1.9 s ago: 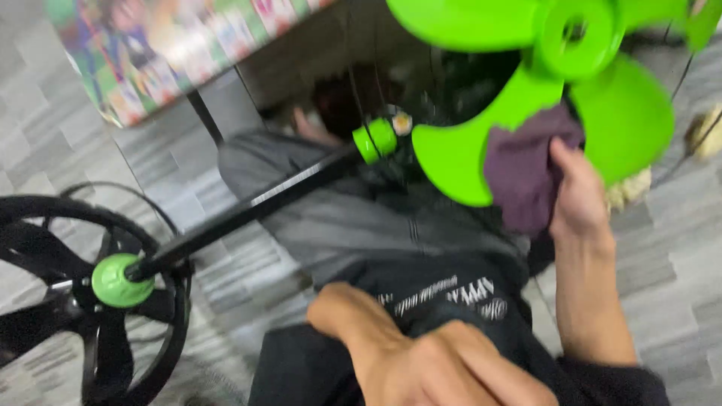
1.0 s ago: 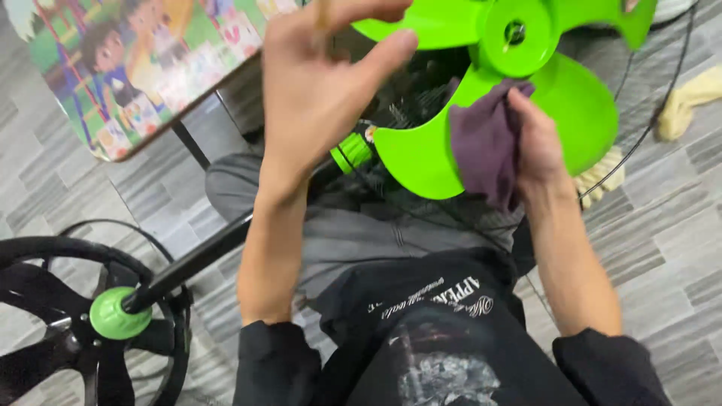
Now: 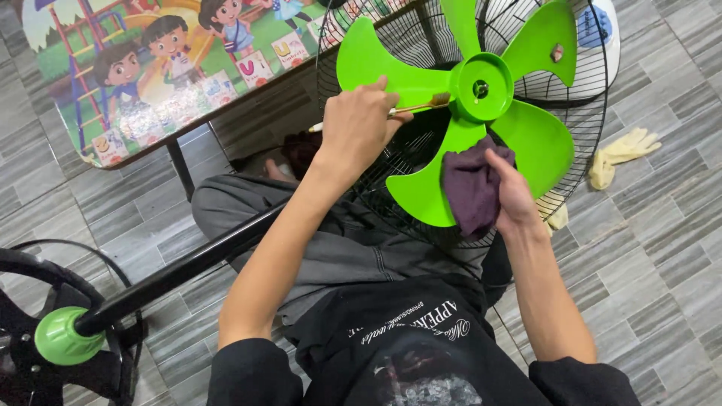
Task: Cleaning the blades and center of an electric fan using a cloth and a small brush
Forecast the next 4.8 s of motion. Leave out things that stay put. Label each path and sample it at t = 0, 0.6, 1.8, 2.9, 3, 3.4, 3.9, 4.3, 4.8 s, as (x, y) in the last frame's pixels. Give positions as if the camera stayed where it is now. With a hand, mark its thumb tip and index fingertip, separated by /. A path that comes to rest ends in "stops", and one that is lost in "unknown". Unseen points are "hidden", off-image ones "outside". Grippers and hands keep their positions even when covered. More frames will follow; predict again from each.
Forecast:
purple cloth: (470, 187) (470, 178) (427, 154) (458, 226) (453, 227) (456, 230) (444, 195) (430, 214) (608, 252)
gold and white toothbrush: (384, 114) (379, 103) (376, 77) (420, 197) (420, 199) (405, 186) (373, 124) (370, 108) (376, 68)
green five-blade fan propeller: (482, 88) (479, 86) (476, 89) (471, 90) (469, 93) (467, 94) (473, 93) (477, 97) (480, 94)
left hand: (405, 115)/(396, 102) (403, 105)/(387, 94) (403, 85)/(391, 71) (434, 170)/(419, 160) (436, 173)/(420, 164) (422, 166)/(407, 153) (394, 115)/(386, 96) (380, 108)/(386, 78) (387, 65)/(398, 40)
right hand: (495, 145)/(474, 143) (512, 139)/(479, 129) (371, 194)/(370, 162) (493, 216)/(476, 203) (482, 219)/(468, 207) (495, 219)/(489, 209) (472, 152)/(468, 147) (447, 200)/(443, 192) (653, 250)/(650, 212)

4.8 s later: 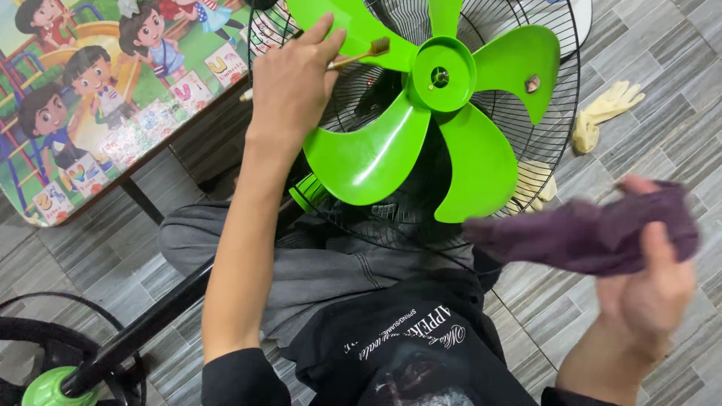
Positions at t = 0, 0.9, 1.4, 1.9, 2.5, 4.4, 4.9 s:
purple cloth: (598, 235) (427, 140) (427, 146) (460, 153) (511, 163) (457, 124) (492, 135)
gold and white toothbrush: (318, 70) (323, 45) (320, 49) (319, 44) (363, 78) (443, 136) (425, 121)
green five-blade fan propeller: (440, 77) (438, 67) (438, 71) (445, 66) (457, 94) (420, 103) (412, 97)
left hand: (331, 64)/(335, 34) (337, 38)/(341, 8) (334, 36)/(337, 6) (341, 40)/(336, 15) (384, 88)/(375, 38) (347, 158)/(352, 142) (345, 142)/(350, 126)
right hand: (646, 230)/(640, 184) (418, 113)/(403, 106) (417, 112)/(411, 114) (437, 88)/(403, 88) (563, 197)/(538, 134) (475, 133)/(481, 135) unknown

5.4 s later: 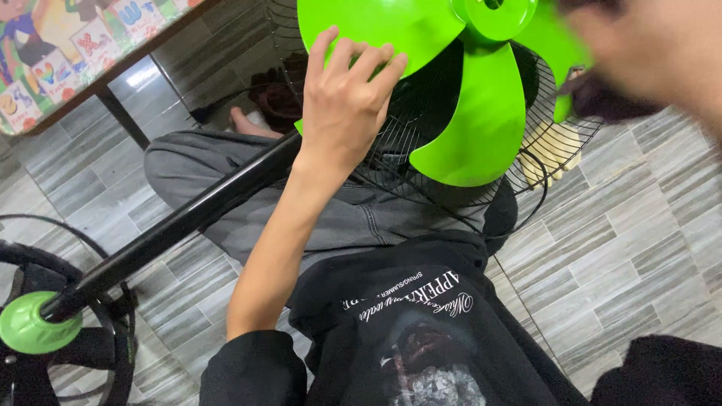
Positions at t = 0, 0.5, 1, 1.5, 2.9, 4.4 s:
purple cloth: (604, 97) (457, 10) (475, 40) (461, 52) (501, 94) (480, 69)
gold and white toothbrush: (465, 27) (445, 0) (468, 34) (457, 43) (494, 81) (480, 61)
green five-blade fan propeller: (494, 6) outside outside outside outside outside
left hand: (385, 69)/(400, 55) (379, 81)/(391, 61) (380, 87)/(391, 65) (382, 88)/(393, 66) (388, 86)/(399, 79) (362, 71)/(379, 49)
right hand: (572, 8)/(584, 19) (491, 45)/(497, 41) (500, 66)/(500, 65) (481, 87)/(486, 88) (521, 130)/(535, 105) (519, 62)/(520, 65)

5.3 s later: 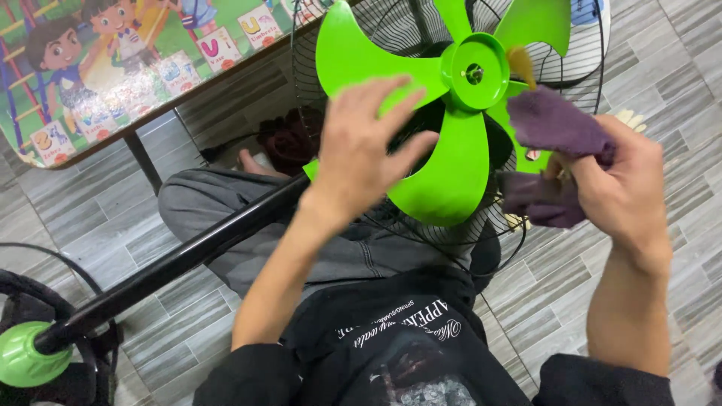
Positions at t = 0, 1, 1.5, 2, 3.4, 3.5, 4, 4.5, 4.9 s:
purple cloth: (553, 152) (642, 179) (596, 201) (475, 137) (525, 196) (530, 202) (503, 130) (500, 209) (503, 146)
gold and white toothbrush: (539, 107) (533, 151) (394, 83) (357, 101) (372, 166) (374, 177) (376, 174) (362, 163) (363, 160)
left hand: (430, 138)/(421, 93) (588, 179)/(584, 161) (433, 105)/(424, 65) (423, 126)/(389, 77) (423, 159)/(387, 115) (428, 169)/(389, 128) (429, 166)/(388, 126) (418, 162)/(383, 115) (419, 159)/(382, 112)
right hand: (564, 149)/(557, 135) outside/(686, 143) (576, 183)/(529, 160) (471, 146)/(462, 127) (509, 189)/(497, 178) (512, 198)/(501, 188) (489, 125)/(490, 121) (486, 202)/(496, 199) (505, 125)/(495, 141)

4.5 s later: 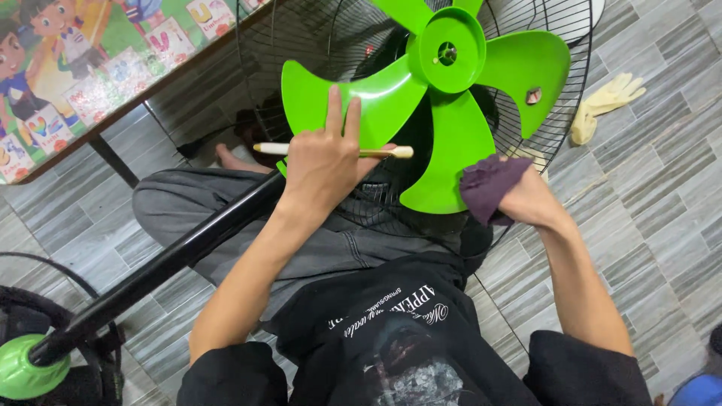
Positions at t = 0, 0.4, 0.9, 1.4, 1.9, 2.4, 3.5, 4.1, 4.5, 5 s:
purple cloth: (489, 187) (489, 118) (504, 112) (468, 161) (460, 112) (456, 107) (461, 112) (521, 196) (516, 173) (533, 155)
gold and white toothbrush: (334, 151) (335, 148) (317, 113) (318, 115) (323, 122) (326, 126) (326, 129) (390, 206) (403, 207) (400, 212)
green five-blade fan propeller: (448, 52) (444, 39) (449, 52) (449, 53) (445, 45) (445, 45) (441, 42) (445, 54) (436, 52) (426, 57)
left hand: (394, 146)/(352, 97) (394, 142)/(351, 93) (383, 125)/(342, 69) (386, 129)/(340, 69) (381, 131)/(338, 77) (385, 129)/(341, 78) (383, 131)/(338, 80) (419, 178)/(386, 146) (429, 190)/(403, 150) (425, 194)/(401, 153)
right hand: (472, 181)/(484, 177) (490, 95)/(481, 113) (472, 108)/(469, 106) (449, 157)/(450, 134) (458, 115)/(447, 109) (465, 109)/(460, 113) (456, 102)/(455, 90) (527, 167)/(527, 170) (526, 155)/(528, 148) (534, 125)/(528, 131)

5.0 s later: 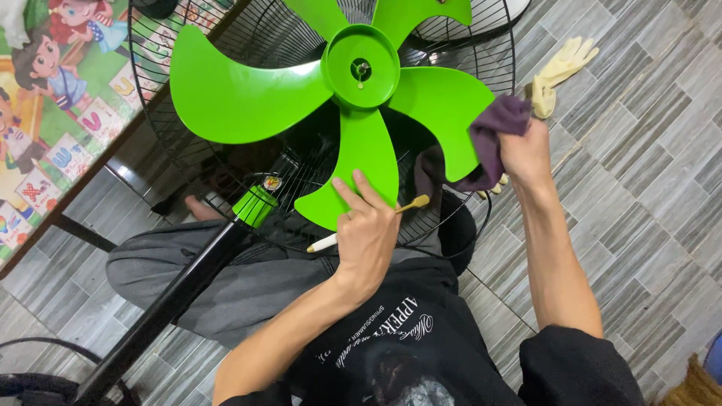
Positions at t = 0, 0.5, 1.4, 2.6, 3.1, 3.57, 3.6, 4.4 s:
purple cloth: (493, 141) (498, 139) (419, 204) (442, 113) (509, 137) (482, 56) (478, 52) (437, 175)
gold and white toothbrush: (368, 224) (360, 225) (234, 125) (324, 208) (350, 219) (408, 224) (408, 222) (246, 134)
green five-blade fan propeller: (361, 69) (367, 64) (372, 55) (369, 60) (383, 53) (378, 67) (376, 66) (391, 47)
left hand: (391, 201)/(356, 168) (388, 202)/(350, 167) (281, 151)/(271, 92) (355, 185)/(323, 152) (386, 194)/(345, 160) (444, 208)/(403, 179) (443, 207)/(401, 181) (299, 122)/(256, 84)
right hand: (488, 111)/(483, 118) (497, 107)/(489, 114) (406, 209)/(409, 195) (423, 103)/(436, 119) (505, 124)/(504, 135) (470, 35)/(481, 22) (468, 32)/(476, 14) (428, 165)/(422, 158)

